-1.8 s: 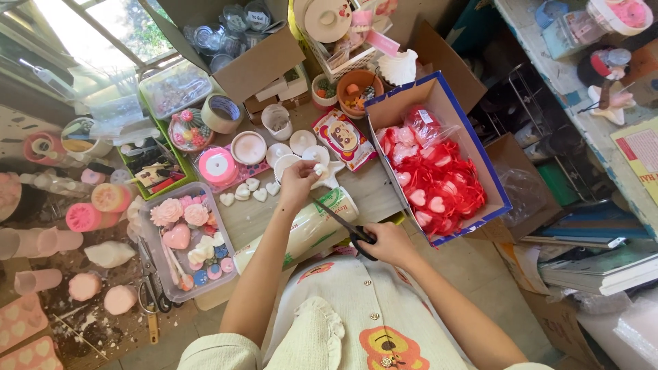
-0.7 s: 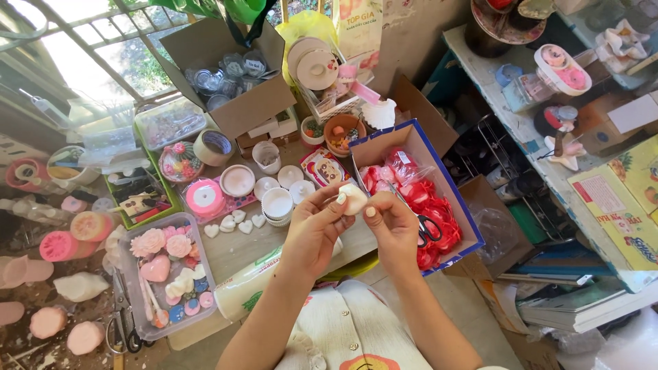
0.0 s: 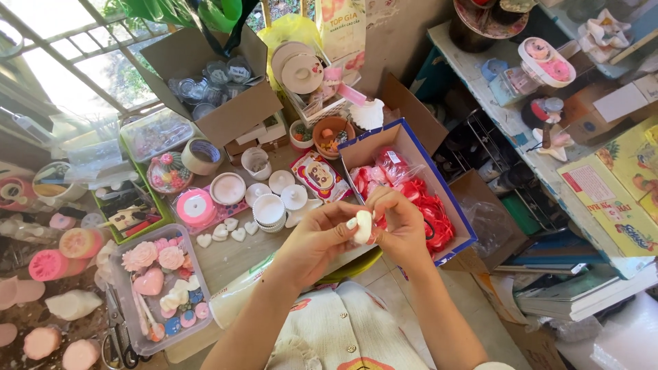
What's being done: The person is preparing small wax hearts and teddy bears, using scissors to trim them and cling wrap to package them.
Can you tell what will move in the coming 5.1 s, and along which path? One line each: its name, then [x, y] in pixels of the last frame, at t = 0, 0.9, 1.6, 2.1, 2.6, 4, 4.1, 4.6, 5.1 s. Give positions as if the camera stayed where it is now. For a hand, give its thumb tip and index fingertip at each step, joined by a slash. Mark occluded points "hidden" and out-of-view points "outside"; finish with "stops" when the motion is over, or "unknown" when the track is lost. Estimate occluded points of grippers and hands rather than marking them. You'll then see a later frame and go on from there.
small white wax heart: [362, 226] [359, 215] [358, 214] [351, 207] [357, 214] [403, 247] [405, 246] [383, 236] [367, 236]
left hand: [353, 223]/[361, 213] [352, 215]/[357, 199] [354, 218]/[356, 201] [346, 210]/[347, 195] [351, 217]/[351, 201] [404, 257]/[412, 208] [406, 258]/[411, 201] [382, 246]/[356, 192] [359, 248]/[365, 227]
right hand: [366, 238]/[377, 219] [370, 236]/[382, 222] [373, 215]/[376, 210] [391, 197]/[395, 191] [380, 198]/[382, 199] [411, 260]/[416, 250] [410, 257]/[412, 248] [384, 258]/[415, 226] [390, 230]/[395, 226]

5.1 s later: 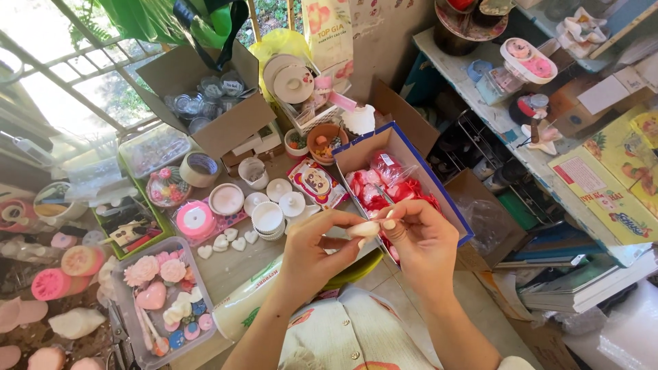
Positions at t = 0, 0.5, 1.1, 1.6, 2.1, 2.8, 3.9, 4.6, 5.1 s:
small white wax heart: [364, 229] [363, 232] [340, 228] [328, 232] [345, 260] [347, 249] [196, 307] [188, 304] [188, 304]
left hand: [357, 241]/[361, 221] [355, 243]/[360, 222] [334, 240]/[333, 216] [319, 243]/[312, 223] [334, 266]/[335, 246] [339, 255]/[336, 237] [193, 312]/[182, 310] [296, 282]/[290, 267] [282, 269]/[280, 266]
right hand: [386, 223]/[390, 219] [367, 208]/[365, 207] [351, 225]/[344, 221] [344, 250]/[336, 240] [352, 274]/[358, 261] [354, 238]/[357, 235] [347, 243]/[355, 237] [335, 255]/[337, 259] [307, 275]/[299, 264]

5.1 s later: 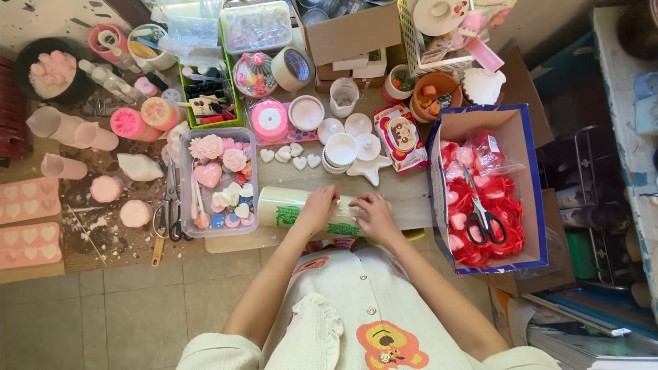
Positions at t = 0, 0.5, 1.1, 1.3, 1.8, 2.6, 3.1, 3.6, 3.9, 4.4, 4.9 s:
roll of cling wrap: [325, 213] [323, 212] [324, 210] [324, 209] [317, 204] [289, 205] [307, 213] [324, 201] stops
small white wax heart: [284, 152] [284, 152] [284, 152] [284, 152] [284, 152] [270, 149] [295, 159] [368, 183] [348, 191] [347, 189] [344, 198]
left hand: [336, 201]/[335, 197] [332, 201]/[333, 196] [342, 200]/[342, 194] [341, 199]/[342, 194] [340, 202]/[342, 198] [326, 217]/[328, 210] [334, 213]/[337, 207] [345, 196]/[346, 190] [345, 197]/[348, 191] [343, 191]/[344, 186] [341, 190]/[344, 185]
right hand: [358, 218]/[355, 205] [350, 212]/[349, 208] [350, 206]/[350, 195] [353, 206]/[352, 200] [328, 177]/[324, 171] [271, 157]/[275, 144] [297, 160]/[293, 158] [372, 180]/[368, 175] [350, 191]/[345, 189] [355, 185]/[346, 189] [342, 209]/[337, 187]

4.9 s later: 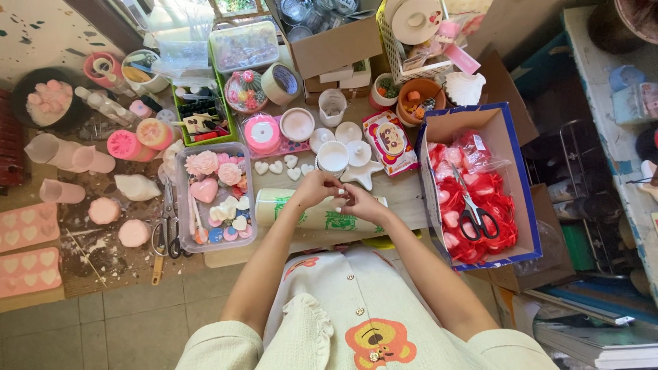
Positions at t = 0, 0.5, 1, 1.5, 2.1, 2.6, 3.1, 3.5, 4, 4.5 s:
black-handled scissors: [471, 206] [471, 206] [471, 206] [471, 206] [471, 206] [468, 203] [505, 238] [376, 253] [380, 231] [383, 224]
left hand: [337, 192]/[339, 187] [337, 196]/[340, 194] [340, 191]/[340, 187] [334, 190]/[340, 180] [340, 203]/[341, 191] [342, 204]/[343, 202] [344, 195]/[346, 195] stops
right hand: [339, 210]/[333, 190] [345, 214]/[329, 204] [340, 207]/[341, 195] [345, 201]/[342, 193] [344, 202]/[346, 199] [469, 227]/[486, 219] [507, 249]/[501, 247] [396, 255]/[367, 277] [383, 238]/[374, 250] [392, 244]/[404, 231]

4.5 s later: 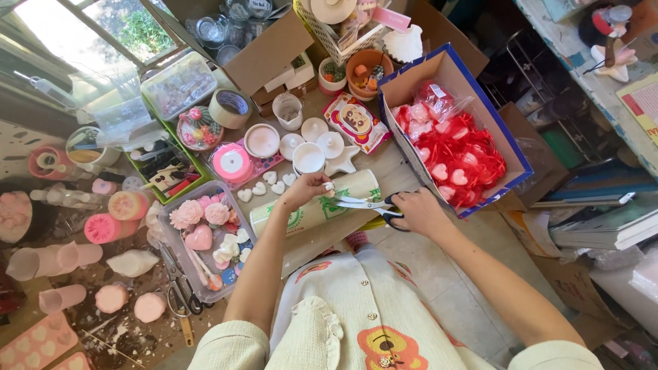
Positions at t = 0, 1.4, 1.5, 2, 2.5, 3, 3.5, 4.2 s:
black-handled scissors: [375, 207] [462, 167] [463, 168] [458, 177] stops
roll of cling wrap: [316, 207] [316, 207] [316, 207] [338, 206] [323, 196] [313, 186] stops
small white wax heart: [328, 189] [343, 152] [348, 154] [273, 177] [288, 174] [296, 164] [315, 178] [341, 203]
left hand: [331, 188]/[332, 187] [327, 149]/[332, 148] [333, 153]/[337, 149] [257, 181]/[262, 176] [271, 187]/[269, 176] [288, 175]/[280, 176] [292, 183]/[298, 176] [326, 198]/[339, 188]
right hand: [392, 222]/[398, 205] [465, 188]/[479, 178] [445, 186]/[453, 181] [357, 204]/[364, 192] [324, 229]/[321, 216] [312, 169]/[322, 170] [340, 175]/[346, 175] [344, 201]/[354, 176]

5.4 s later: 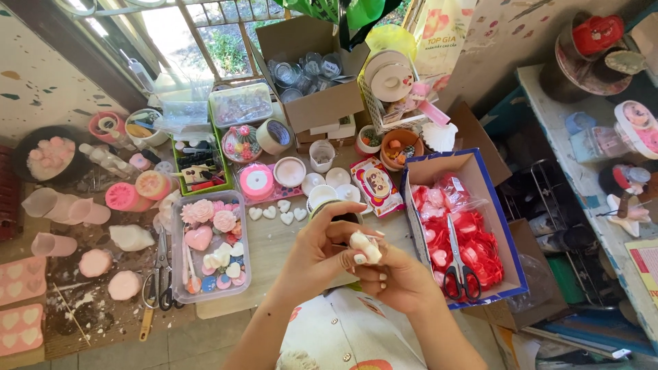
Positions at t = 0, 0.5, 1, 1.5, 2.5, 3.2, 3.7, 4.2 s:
small white wax heart: [365, 247] [368, 251] [382, 254] [379, 247] [420, 242] [422, 252] [419, 256] [437, 289]
left hand: [364, 256]/[361, 208] [370, 263]/[367, 208] [376, 259]/[385, 219] [371, 246]/[388, 222] [423, 247]/[413, 204] [419, 255]/[419, 217] [415, 257]/[422, 234] [431, 285]/[458, 278]
right hand: [377, 247]/[364, 250] [409, 238]/[395, 227] [396, 240]/[400, 237] [385, 230]/[379, 228] [431, 262]/[431, 251] [434, 262]/[444, 254] [447, 243]/[428, 244] [448, 277]/[432, 261]

